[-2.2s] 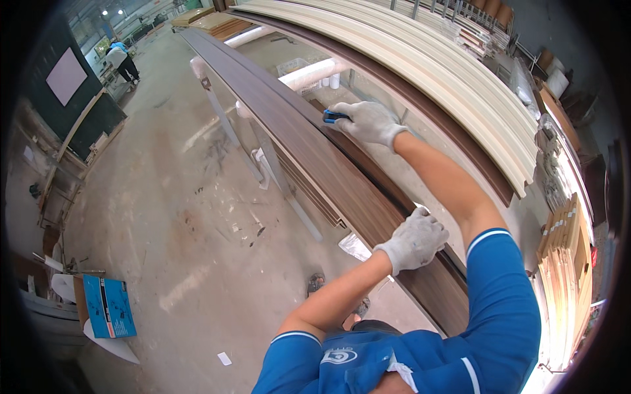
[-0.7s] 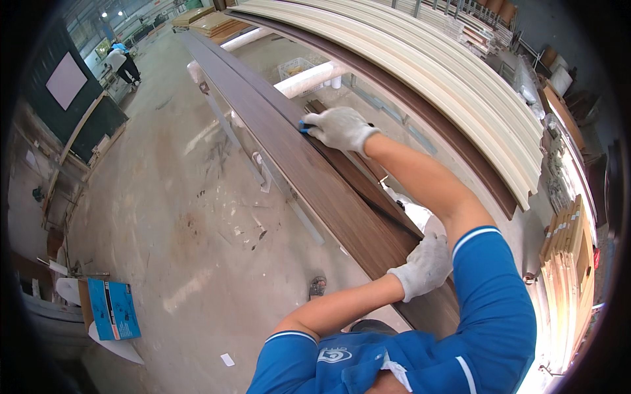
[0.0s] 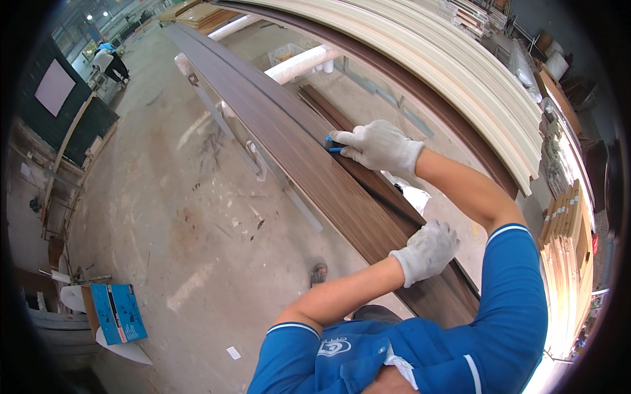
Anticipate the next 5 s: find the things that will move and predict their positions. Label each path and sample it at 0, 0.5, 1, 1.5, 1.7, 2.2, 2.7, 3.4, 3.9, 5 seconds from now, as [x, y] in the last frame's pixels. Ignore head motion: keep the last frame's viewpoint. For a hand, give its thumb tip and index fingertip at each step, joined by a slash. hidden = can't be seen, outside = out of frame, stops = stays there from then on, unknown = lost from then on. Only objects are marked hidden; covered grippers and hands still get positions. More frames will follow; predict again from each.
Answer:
blue utility knife: [334, 145] [386, 196] [319, 131] [448, 203] [470, 245] [488, 295] [488, 314] [482, 317] [478, 321] [403, 210]
long brown wood-grain panel: [301, 153] [315, 158] [308, 156] [329, 175] [329, 175] [370, 209] [429, 259] [438, 279] [452, 291] [420, 269]
black rubber seal strip: [375, 195] [395, 213] [388, 211] [405, 222] [409, 224] [411, 227] [463, 283] [472, 297] [463, 292] [432, 262]
left hand: [439, 255]/[444, 247] [438, 256]/[443, 248] [437, 254]/[441, 245] [443, 249]/[441, 246] [450, 243]/[446, 240] [447, 245]/[450, 243] [435, 319]/[425, 308] [447, 337]/[422, 325] [463, 339]/[479, 326] [475, 335]/[485, 325]
right hand: [344, 153]/[335, 139] [396, 203]/[385, 186] [328, 136]/[328, 131] [441, 214]/[433, 192] [462, 261]/[456, 251] [480, 308]/[483, 296] [477, 324]/[481, 319] [474, 327]/[475, 321] [467, 333]/[468, 323] [411, 216]/[410, 204]

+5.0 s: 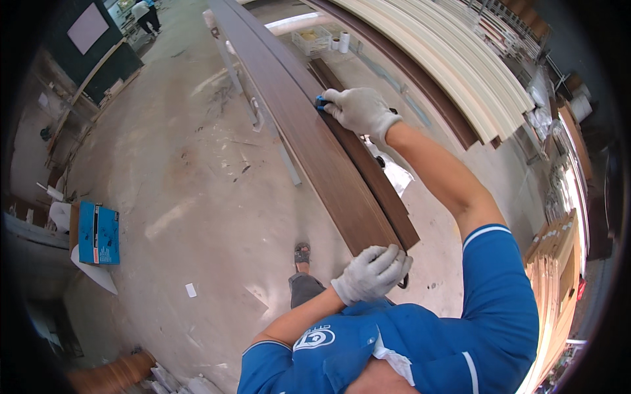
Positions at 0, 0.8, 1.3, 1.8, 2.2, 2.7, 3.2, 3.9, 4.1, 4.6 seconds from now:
blue utility knife: [322, 102] [406, 233] [399, 211] [423, 262] [416, 265] [405, 272] [410, 319] [344, 350] [331, 355] [297, 364]
long brown wood-grain panel: [301, 113] [348, 156] [339, 154] [349, 158] [356, 158] [371, 159] [386, 199] stops
black rubber seal strip: [333, 136] [342, 164] [340, 151] [347, 163] [334, 152] [347, 159] stops
left hand: [398, 270]/[409, 255] [397, 263]/[409, 257] [406, 269]/[411, 261] [398, 278]/[407, 272] [379, 289]/[402, 246] [355, 276]/[410, 245] [339, 268]/[368, 251] [327, 255]/[335, 244] [339, 258]/[347, 247] [348, 260]/[357, 251]
right hand: [328, 106]/[333, 102] [411, 246]/[413, 227] [403, 220]/[401, 203] [425, 268]/[426, 251] [397, 279]/[401, 259] [394, 277]/[396, 274] [399, 317]/[399, 318] [281, 356]/[274, 353] [281, 353]/[273, 351] [302, 350]/[296, 349]

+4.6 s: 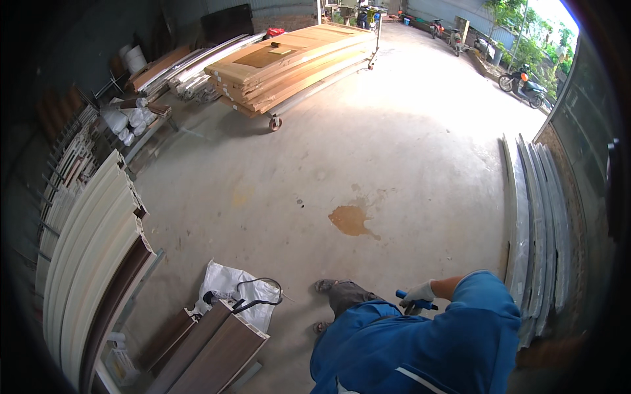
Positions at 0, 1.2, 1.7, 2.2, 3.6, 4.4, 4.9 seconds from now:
blue utility knife: [416, 300] [419, 268] [372, 232] [297, 217] hidden [323, 238] [321, 250]
left hand: [283, 329]/[272, 324] [297, 350]/[287, 344] [366, 366]/[359, 365] [343, 355]/[339, 356] [352, 314]/[347, 315] [338, 308]/[337, 306] [325, 313]/[321, 312]
right hand: [400, 306]/[402, 311] [405, 274]/[407, 276] [360, 240]/[364, 240] [285, 212]/[287, 218] [331, 250]/[329, 252] [321, 254]/[317, 255] [340, 236]/[334, 236]

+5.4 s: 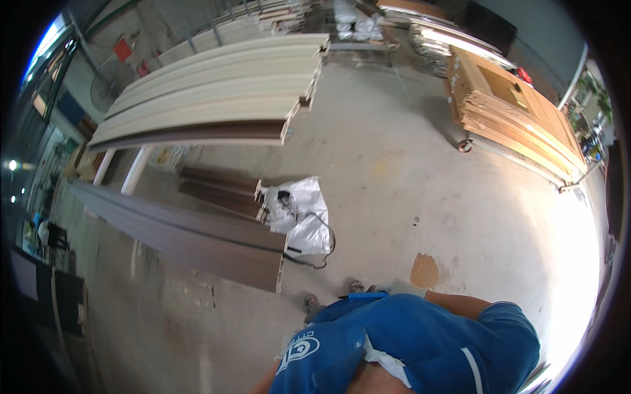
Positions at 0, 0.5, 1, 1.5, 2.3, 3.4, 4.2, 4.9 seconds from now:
blue utility knife: [365, 295] [371, 266] [381, 298] [377, 286] [345, 238] [409, 220] [328, 166] [171, 172]
loose length of black rubber strip: [330, 231] [330, 231] [330, 231] [330, 231] [323, 230] [326, 269] [248, 313] [213, 278]
left hand: [278, 348]/[273, 343] [306, 360]/[300, 353] [333, 319]/[331, 315] [359, 308]/[355, 305] [318, 272]/[319, 260] [308, 306]/[311, 304] [136, 342]/[153, 335] unknown
right hand: [377, 300]/[375, 298] [375, 275]/[378, 278] [393, 305]/[392, 301] [387, 295]/[388, 289] [358, 246]/[361, 248] [408, 218]/[410, 211] [317, 186]/[322, 182] [169, 186]/[177, 184]

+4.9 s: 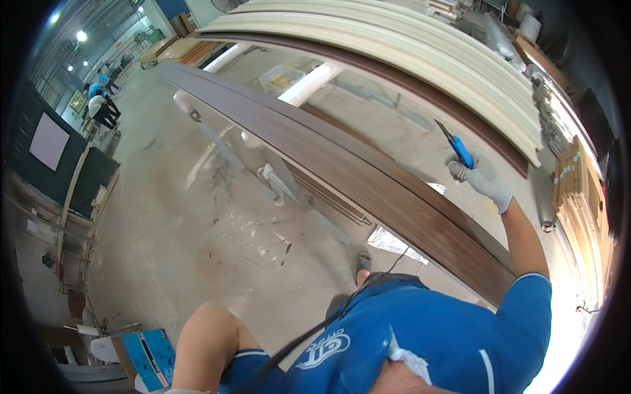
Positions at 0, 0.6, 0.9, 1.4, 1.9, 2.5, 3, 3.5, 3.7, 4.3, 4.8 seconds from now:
blue utility knife: [458, 148] [406, 155] [411, 153] [416, 129] [414, 151] [423, 147] [438, 113] [436, 122] [436, 117] [441, 76] [467, 59]
long brown wood-grain panel: [320, 158] [296, 153] [303, 161] [297, 140] [298, 140] [310, 132] [329, 103] [325, 98] [328, 94] [301, 55] [301, 55]
loose length of black rubber strip: [342, 254] [289, 185] [269, 172] [282, 156] [275, 160] [281, 149] [311, 124] [309, 127] [310, 124] [345, 161] [337, 61]
right hand: [451, 164]/[450, 163] [398, 169]/[397, 165] [405, 166]/[402, 164] [415, 144]/[410, 143] [411, 165]/[406, 162] [417, 162]/[414, 163] [434, 124]/[436, 128] [434, 135]/[434, 138] [435, 131]/[435, 133] [435, 83]/[442, 88] [461, 64]/[465, 65]

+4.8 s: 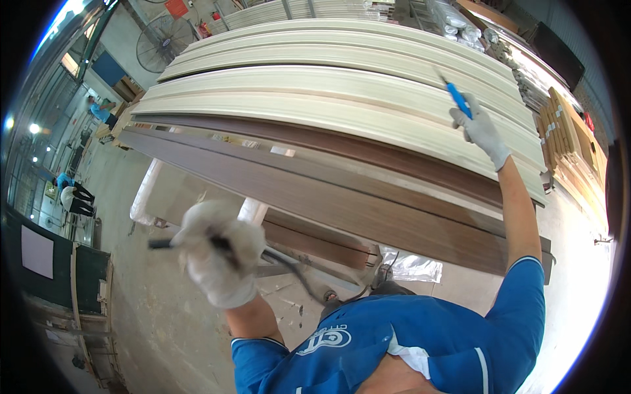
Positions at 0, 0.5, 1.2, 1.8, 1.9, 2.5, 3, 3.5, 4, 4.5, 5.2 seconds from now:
blue utility knife: [457, 98] [438, 98] [318, 265] [156, 166] [169, 164] [381, 87] [366, 94] [358, 107] [348, 102] [353, 107] [338, 118]
loose length of black rubber strip: [291, 268] [302, 228] [172, 203] [166, 220] [209, 248] hidden hidden [243, 209] stops
long cream profiled panel: [315, 114] [315, 114] [315, 114] [315, 114] [315, 114] [315, 114] [270, 107] [269, 117] [263, 119] [249, 125] [226, 121]
left hand: [164, 245]/[218, 225] [221, 188]/[281, 174] [61, 134]/[57, 130] [166, 199]/[172, 200] [179, 211]/[182, 214] [179, 154]/[184, 154] [228, 104]/[226, 103] [232, 121]/[227, 123] [217, 116]/[224, 98] [205, 124]/[220, 101] [185, 121]/[192, 107]
right hand: [453, 110]/[453, 105] [439, 111]/[437, 115] [308, 286]/[313, 277] [155, 185]/[164, 177] [168, 176]/[176, 165] [379, 97]/[385, 95] [368, 101]/[374, 95] [352, 112]/[359, 106] [341, 119]/[360, 119] [345, 127]/[359, 119] [340, 136]/[336, 105]

